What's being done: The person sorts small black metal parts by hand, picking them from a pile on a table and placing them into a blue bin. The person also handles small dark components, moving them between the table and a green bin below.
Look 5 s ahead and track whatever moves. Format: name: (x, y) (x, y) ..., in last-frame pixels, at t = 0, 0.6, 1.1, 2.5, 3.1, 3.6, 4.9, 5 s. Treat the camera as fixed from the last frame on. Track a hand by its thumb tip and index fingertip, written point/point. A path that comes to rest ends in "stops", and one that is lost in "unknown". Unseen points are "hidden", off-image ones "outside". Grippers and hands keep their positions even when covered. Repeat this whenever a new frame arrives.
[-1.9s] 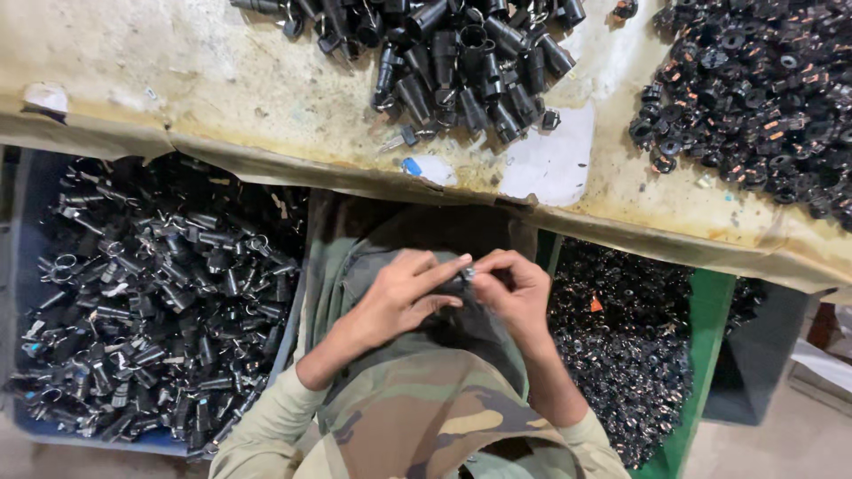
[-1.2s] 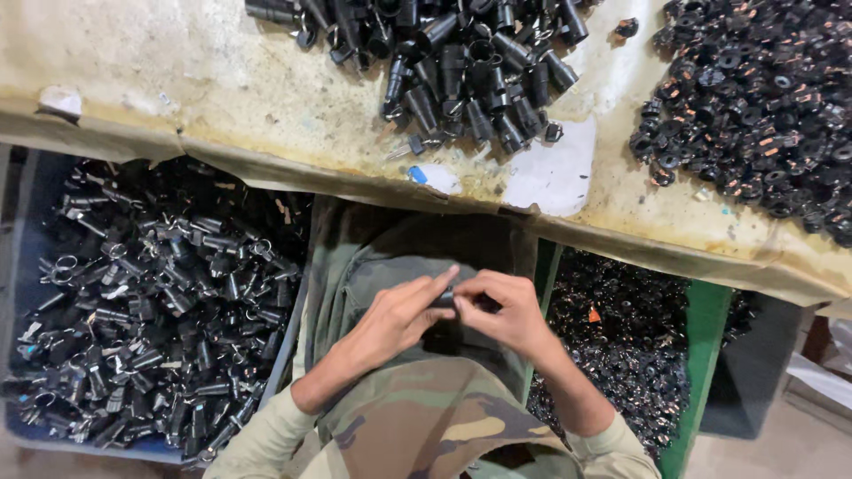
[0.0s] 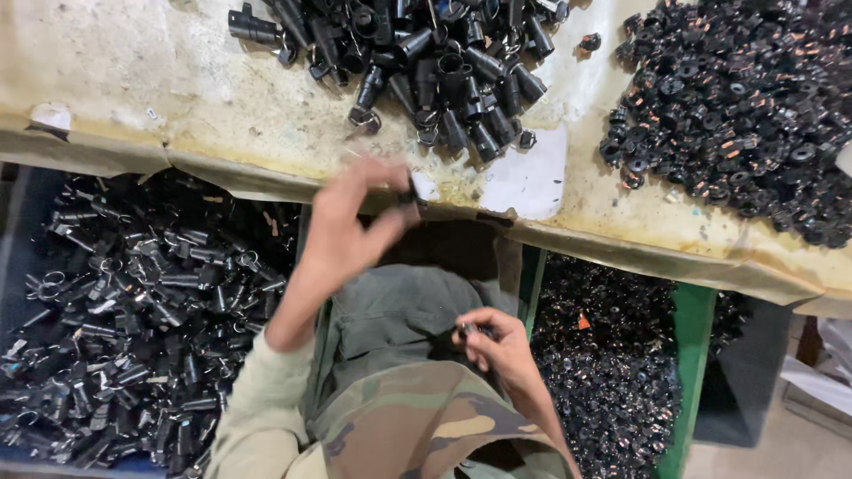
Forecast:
black lock barrel: (409, 196) (429, 295) (434, 300) hidden hidden hidden hidden hidden
black lock barrel: hidden hidden hidden hidden (431, 287) (428, 307) hidden hidden
small black contact disc: (466, 330) (447, 295) (450, 299) hidden hidden hidden hidden hidden
left hand: (410, 218)/(400, 185) (436, 316)/(443, 259) (436, 320)/(443, 269) (393, 93)/(369, 62) (438, 308)/(438, 257) (430, 324)/(438, 274) (234, 318)/(216, 299) (242, 315)/(230, 295)
right hand: (465, 335)/(461, 319) (449, 308)/(450, 291) (456, 297)/(455, 289) (451, 309)/(454, 278) (463, 290)/(465, 280) (445, 313)/(448, 301) (613, 263)/(660, 273) (595, 257)/(638, 263)

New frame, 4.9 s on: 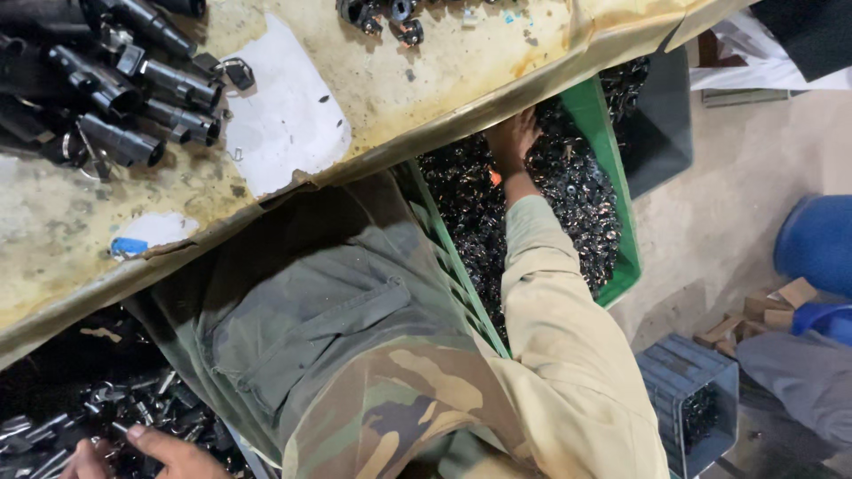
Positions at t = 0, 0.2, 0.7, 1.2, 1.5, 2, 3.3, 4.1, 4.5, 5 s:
black lock barrel: hidden hidden hidden hidden hidden hidden outside (116, 384) (294, 309) (304, 305)
handful of small black contact discs: hidden hidden (478, 147) (500, 170) (423, 230) (383, 241) (370, 277) (363, 267) (374, 256) (355, 281)
left hand: (138, 438)/(92, 447) (135, 437)/(96, 438) (66, 263)/(35, 242) unknown
right hand: (482, 95)/(530, 73) (461, 102)/(503, 79) (470, 130)/(474, 105) (513, 145)/(494, 131) (433, 201)/(410, 205) (374, 200)/(359, 211) (366, 247)/(321, 244) (371, 259)/(341, 245) (358, 281)/(363, 262) (331, 284)/(326, 276)

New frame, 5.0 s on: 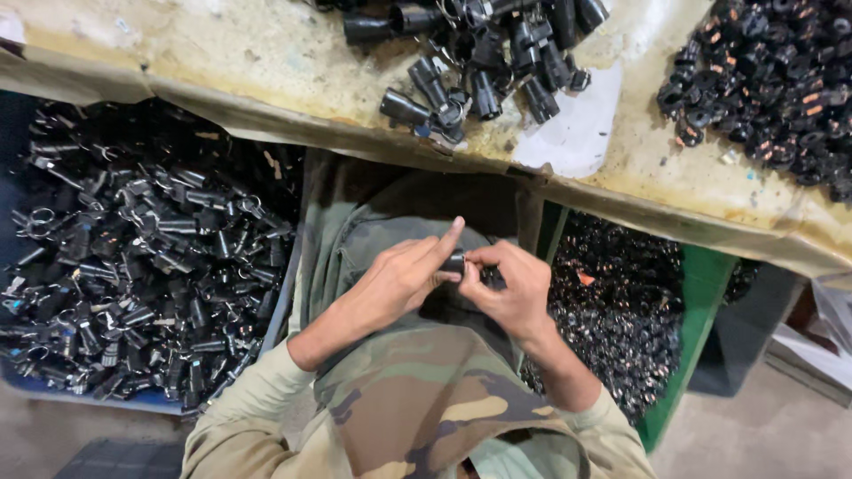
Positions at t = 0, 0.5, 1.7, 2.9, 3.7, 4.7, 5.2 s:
black lock barrel: (451, 263) (266, 228) hidden hidden hidden hidden hidden
black lock barrel: (403, 109) (403, 109) (453, 259) hidden hidden hidden hidden
black lock barrel: (429, 82) (429, 82) (429, 82) (412, 40) (462, 248) hidden hidden
handful of small black contact discs: (491, 275) (488, 267) (501, 257) (491, 272) (503, 247) (495, 237) (489, 234)
left hand: (451, 283)/(462, 220) (298, 201)/(281, 190) (452, 281)/(468, 227) (399, 80)/(426, 33) (459, 263)/(468, 206) (276, 175)/(222, 136) (187, 245)/(145, 199)
right hand: (470, 264)/(474, 256) (484, 252)/(474, 240) (471, 260)/(482, 250) (502, 254)/(472, 246) (497, 243)/(501, 241) (499, 206)/(480, 198) (486, 203)/(473, 195)

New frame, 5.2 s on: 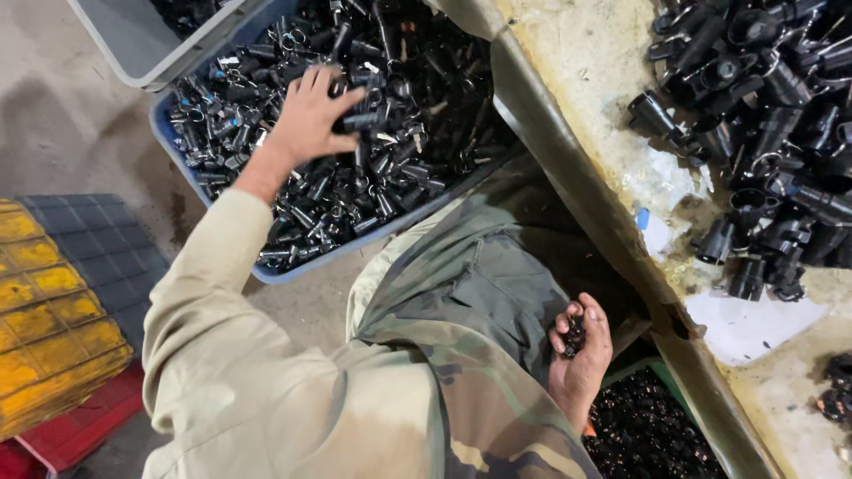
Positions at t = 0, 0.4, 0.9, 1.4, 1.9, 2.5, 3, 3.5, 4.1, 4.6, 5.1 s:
left hand: (355, 144)/(366, 91) (349, 180)/(345, 140) (474, 150)/(483, 124) (410, 114)/(423, 75) (362, 101)/(364, 65) (316, 168)/(296, 129) (399, 168)/(382, 114) (463, 91)/(466, 47) (466, 74)/(462, 32) unknown

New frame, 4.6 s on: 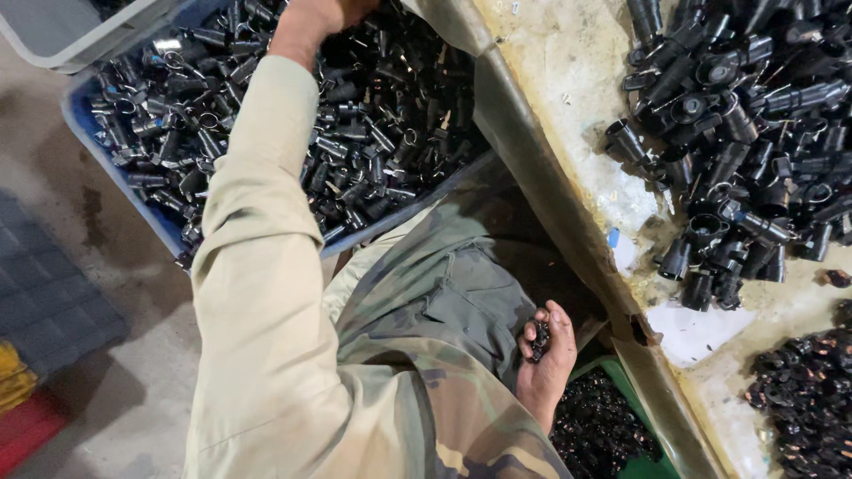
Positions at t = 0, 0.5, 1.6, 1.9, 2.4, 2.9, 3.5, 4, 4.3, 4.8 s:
black lock barrel: (627, 142) (627, 142) (627, 142) (627, 142) (627, 142) (627, 142) (627, 142) (627, 142) (627, 142) (624, 201)
handful of small black contact discs: (539, 341) (538, 341) (553, 313) (551, 307) (550, 311) (549, 323) (547, 341) (542, 346) (546, 339) (529, 356)
right hand: (558, 317)/(552, 304) (557, 317)/(551, 304) (567, 289)/(559, 278) (565, 283)/(556, 273) (565, 287)/(558, 276) (562, 299)/(555, 287) (564, 318)/(556, 306) (562, 325)/(554, 314) (565, 316)/(558, 301) (552, 343)/(536, 325)

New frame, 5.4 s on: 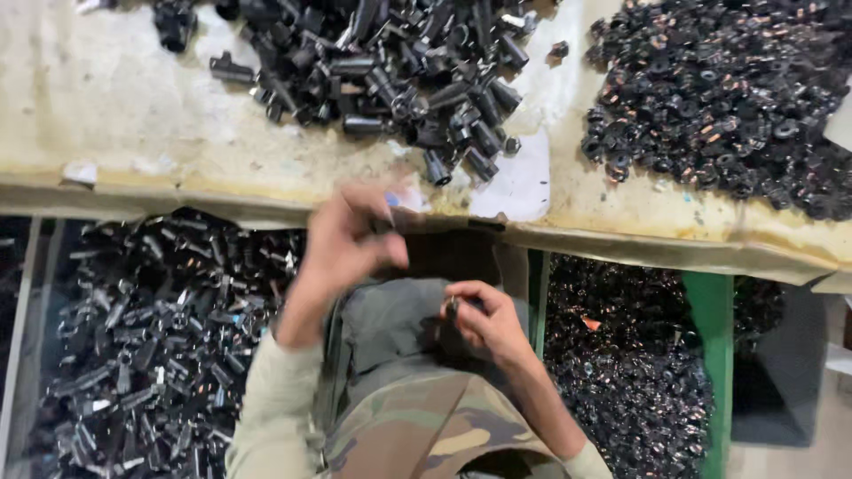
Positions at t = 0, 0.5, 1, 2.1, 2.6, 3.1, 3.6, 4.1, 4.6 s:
black lock barrel: (381, 224) (455, 312) (443, 332) hidden hidden hidden hidden hidden hidden
black lock barrel: (363, 124) (363, 124) (363, 124) (346, 164) hidden hidden hidden hidden hidden
black lock barrel: hidden hidden hidden hidden hidden hidden (348, 160) (434, 314) (348, 281)
handful of small black contact discs: (463, 307) (503, 313) (481, 331) (474, 335) (712, 162) (479, 319) (468, 323) (454, 310) hidden
left hand: (406, 254)/(383, 215) (449, 341)/(462, 288) (435, 346)/(450, 295) (373, 181)/(347, 155) unknown
right hand: (467, 310)/(459, 300) (477, 321)/(488, 311) (454, 332)/(455, 323) (476, 335)/(470, 326) (662, 144)/(674, 147) (473, 317)/(461, 302) (466, 326)/(459, 313) (451, 315)/(451, 305) (465, 308)/(454, 294)

